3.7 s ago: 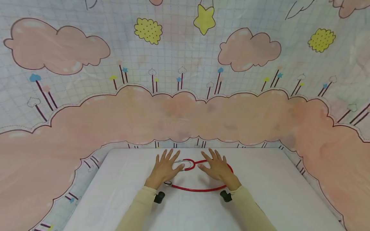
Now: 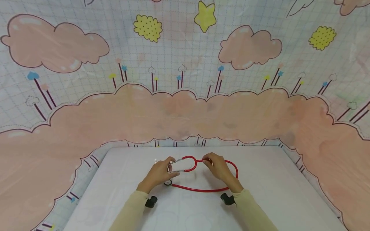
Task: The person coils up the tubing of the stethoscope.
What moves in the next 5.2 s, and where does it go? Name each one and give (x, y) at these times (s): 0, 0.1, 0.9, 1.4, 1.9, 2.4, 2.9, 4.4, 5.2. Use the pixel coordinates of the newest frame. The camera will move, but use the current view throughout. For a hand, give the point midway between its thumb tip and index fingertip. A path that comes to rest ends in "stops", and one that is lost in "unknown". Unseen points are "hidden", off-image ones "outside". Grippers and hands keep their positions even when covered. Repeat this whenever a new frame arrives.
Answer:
red stethoscope: (197, 164) (196, 164) (195, 166) (195, 168) (199, 173) (204, 179) (207, 180) (203, 173) (189, 160)
left hand: (173, 169) (174, 168) (171, 171) (170, 172) (173, 177) (179, 182) (183, 184) (183, 175) (174, 164)
right hand: (198, 161) (199, 162) (208, 162) (209, 162) (207, 159) (201, 160) (196, 162) (190, 170) (190, 178)

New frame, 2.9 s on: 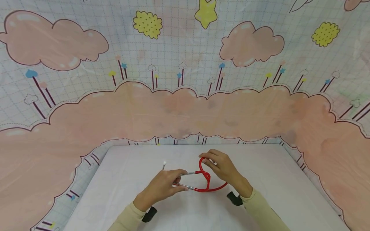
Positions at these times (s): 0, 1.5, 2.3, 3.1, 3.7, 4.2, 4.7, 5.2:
red stethoscope: (208, 178) (204, 171) (190, 158) (189, 160) (188, 161) (190, 164) (194, 168) (197, 174)
left hand: (184, 183) (184, 174) (174, 163) (174, 164) (173, 166) (174, 168) (178, 172) (181, 176)
right hand: (197, 160) (191, 168) (191, 177) (192, 184) (197, 182) (199, 180) (200, 169) (200, 166)

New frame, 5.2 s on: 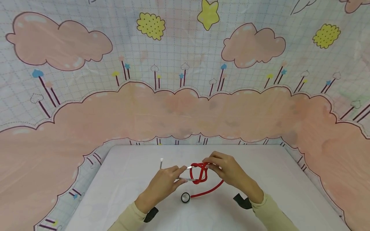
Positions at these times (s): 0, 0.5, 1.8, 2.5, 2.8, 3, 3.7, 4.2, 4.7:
red stethoscope: (199, 173) (201, 179) (203, 171) (191, 158) (188, 153) (185, 150) (184, 150) (186, 153) (188, 153)
left hand: (183, 175) (185, 180) (187, 175) (178, 165) (175, 160) (173, 158) (172, 158) (174, 160) (176, 160)
right hand: (201, 166) (200, 167) (198, 158) (196, 165) (194, 169) (193, 171) (189, 183) (192, 185) (195, 181)

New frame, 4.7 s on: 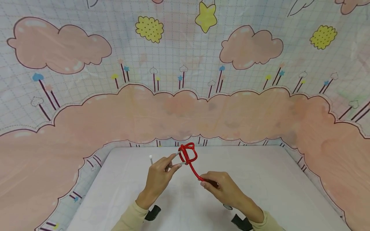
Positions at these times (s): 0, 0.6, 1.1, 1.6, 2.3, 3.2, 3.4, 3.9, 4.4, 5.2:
red stethoscope: (187, 155) (194, 164) (198, 172) (202, 180) (206, 185) (202, 180) (202, 178) (196, 167) (192, 162) (188, 159)
left hand: (175, 161) (180, 168) (184, 175) (187, 182) (192, 188) (188, 183) (188, 182) (183, 173) (180, 169) (177, 166)
right hand: (195, 182) (198, 175) (199, 173) (200, 173) (201, 174) (203, 168) (201, 170) (198, 171) (197, 173) (194, 180)

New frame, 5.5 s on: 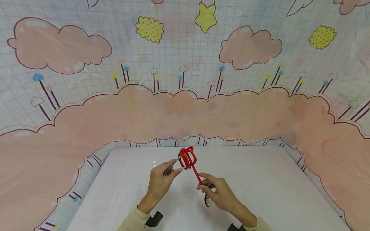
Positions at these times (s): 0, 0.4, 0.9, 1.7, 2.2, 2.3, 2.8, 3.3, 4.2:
red stethoscope: (187, 159) (188, 160) (190, 162) (194, 163) (195, 163) (195, 163) (196, 165) (198, 166) (199, 167)
left hand: (176, 165) (177, 167) (179, 167) (182, 169) (183, 169) (184, 169) (184, 170) stops
right hand: (194, 181) (192, 188) (190, 193) (195, 186) (200, 181) (200, 180) (200, 177) (198, 173) (202, 171)

